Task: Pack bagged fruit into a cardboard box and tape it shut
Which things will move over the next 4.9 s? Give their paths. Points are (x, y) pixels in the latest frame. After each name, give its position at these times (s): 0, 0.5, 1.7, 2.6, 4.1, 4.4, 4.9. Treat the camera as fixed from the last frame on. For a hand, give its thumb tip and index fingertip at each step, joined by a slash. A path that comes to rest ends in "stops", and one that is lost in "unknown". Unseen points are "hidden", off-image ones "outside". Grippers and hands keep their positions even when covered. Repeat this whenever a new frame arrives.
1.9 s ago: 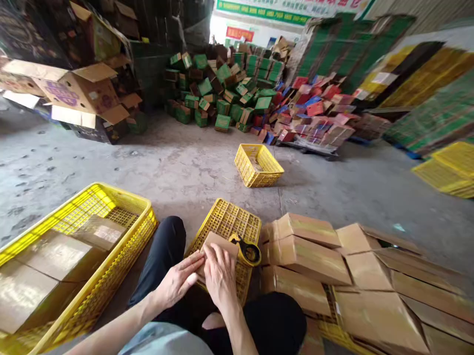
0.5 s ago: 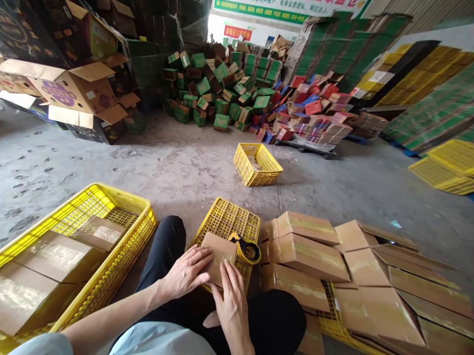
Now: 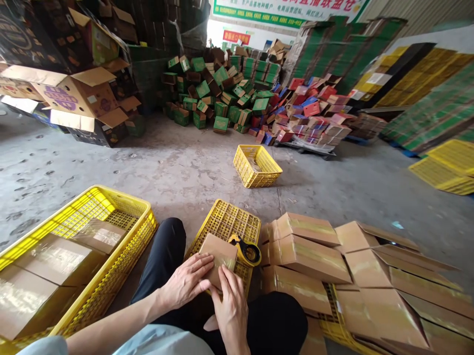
left hand: (210, 287)/(216, 263) (207, 283)/(215, 265) (208, 281)/(215, 266) (212, 287)/(216, 266) (210, 294)/(214, 269) (208, 288)/(212, 259) (203, 280)/(206, 250)

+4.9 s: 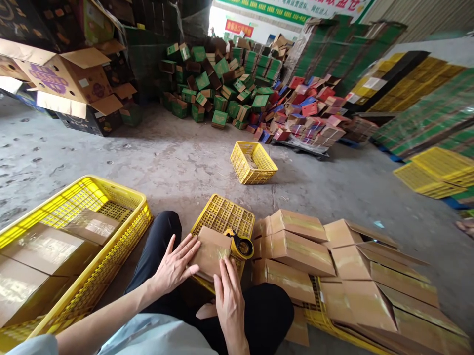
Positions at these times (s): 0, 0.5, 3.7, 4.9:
left hand: (200, 270)/(203, 242) (210, 265)/(211, 241) (221, 286)/(222, 249) (219, 286)/(223, 251)
right hand: (217, 276)/(221, 258) (213, 262)/(214, 247) unknown

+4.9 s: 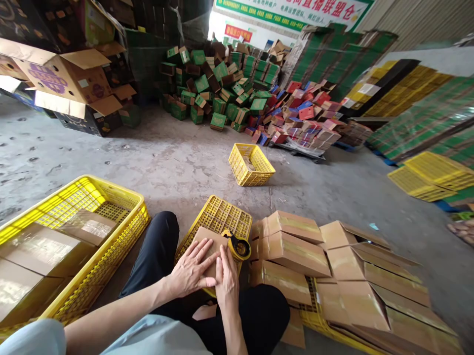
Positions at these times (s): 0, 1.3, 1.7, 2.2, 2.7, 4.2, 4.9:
left hand: (215, 285)/(219, 251) (189, 241)/(193, 239) (202, 267)/(199, 244) (208, 269)/(205, 248) (202, 256)/(203, 243) (212, 288)/(215, 261) (198, 282)/(199, 257)
right hand: (218, 259)/(220, 247) (198, 262)/(204, 249) (204, 268)/(208, 255) (202, 271)/(208, 256) (211, 276)/(215, 258) (208, 276)/(216, 261) (209, 287)/(221, 275)

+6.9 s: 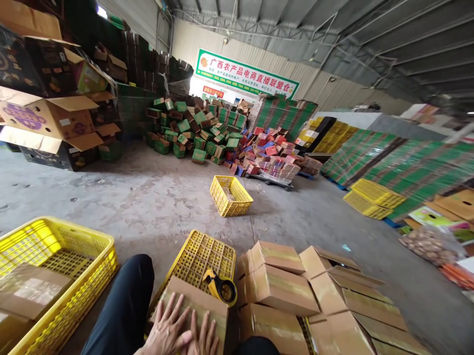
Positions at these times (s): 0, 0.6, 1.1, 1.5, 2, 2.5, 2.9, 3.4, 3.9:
left hand: (186, 332)/(190, 306) (185, 326)/(191, 299) (188, 340)/(193, 311) (173, 323)/(177, 297) (186, 334)/(192, 309) (194, 323)/(194, 300) (186, 329)/(189, 301) (175, 321)/(177, 293) outside/(192, 318)

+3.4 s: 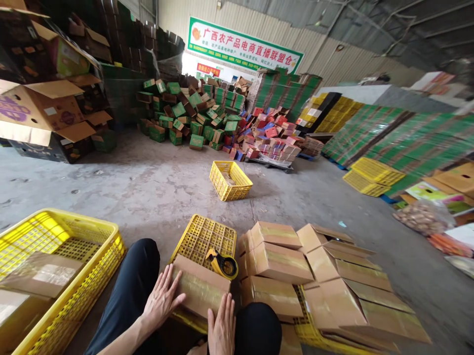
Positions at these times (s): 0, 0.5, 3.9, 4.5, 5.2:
left hand: (184, 293)/(184, 271) (197, 324)/(199, 290) unknown
right hand: (208, 308)/(222, 293) (198, 315)/(204, 293) (164, 295)/(174, 267) (193, 289)/(201, 269) unknown

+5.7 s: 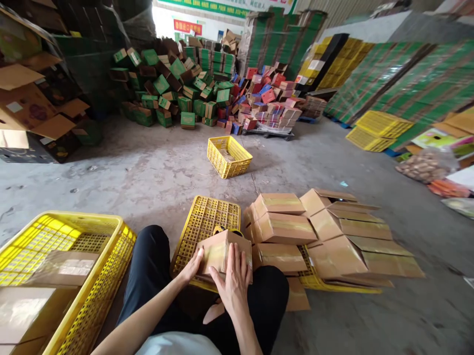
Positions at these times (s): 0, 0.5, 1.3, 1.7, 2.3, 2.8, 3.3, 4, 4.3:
small taped brown cardboard box: (224, 258) (212, 254) stops
left hand: (201, 247)/(205, 244) (202, 268)/(207, 247) (206, 273)/(207, 247) (213, 279)/(211, 251) (208, 281)/(207, 246) (205, 284)/(209, 257) (198, 286)/(204, 257) (200, 279)/(202, 253) (209, 271)/(207, 244)
right hand: (213, 266)/(231, 244) (210, 258)/(210, 243) (214, 258)/(233, 244) (216, 262)/(223, 245) (213, 270)/(225, 249) (209, 278)/(213, 257) (198, 281)/(206, 258) (211, 264)/(224, 245) (210, 265)/(225, 246)

